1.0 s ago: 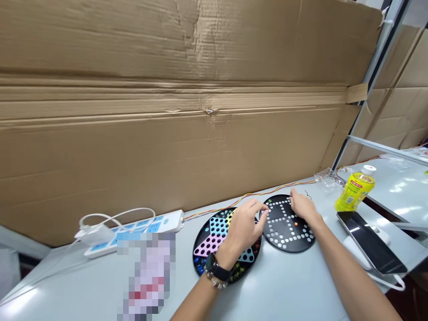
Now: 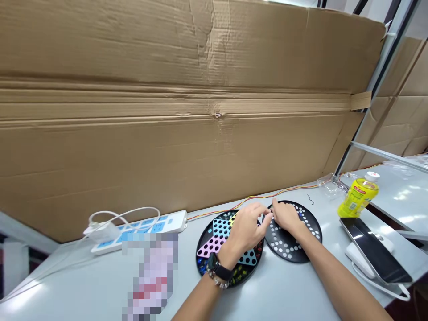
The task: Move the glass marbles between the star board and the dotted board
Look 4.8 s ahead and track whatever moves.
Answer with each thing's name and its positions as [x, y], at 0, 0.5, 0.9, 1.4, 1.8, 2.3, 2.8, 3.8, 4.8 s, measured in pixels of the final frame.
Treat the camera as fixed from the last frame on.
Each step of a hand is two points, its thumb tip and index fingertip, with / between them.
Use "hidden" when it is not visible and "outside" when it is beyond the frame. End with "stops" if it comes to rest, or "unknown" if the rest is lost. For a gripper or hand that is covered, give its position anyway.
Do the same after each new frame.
left hand: [270, 214]/[271, 219] [225, 195]/[225, 199] [202, 215]/[200, 222] [207, 216]/[204, 220] [207, 213]/[206, 218] [208, 213]/[207, 218] [210, 212]/[209, 217] [215, 212]/[213, 216] [211, 212]/[211, 215]
right hand: [273, 208]/[274, 206] [223, 228]/[222, 224] [201, 239]/[204, 236] [201, 237]/[204, 237] [200, 231]/[202, 231] [194, 239]/[198, 233] [188, 255]/[195, 239] [273, 231]/[270, 234] [243, 231]/[242, 230]

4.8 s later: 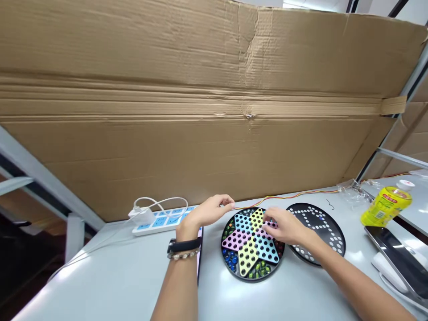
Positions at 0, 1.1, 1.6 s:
round dotted board with colorful printed reverse: [315, 234] [275, 223] [251, 238]
left hand: [238, 204]/[235, 208] [245, 210]/[244, 199] [230, 224]/[226, 222]
right hand: [266, 226]/[265, 225] [309, 196]/[305, 204] [276, 222]/[273, 213]

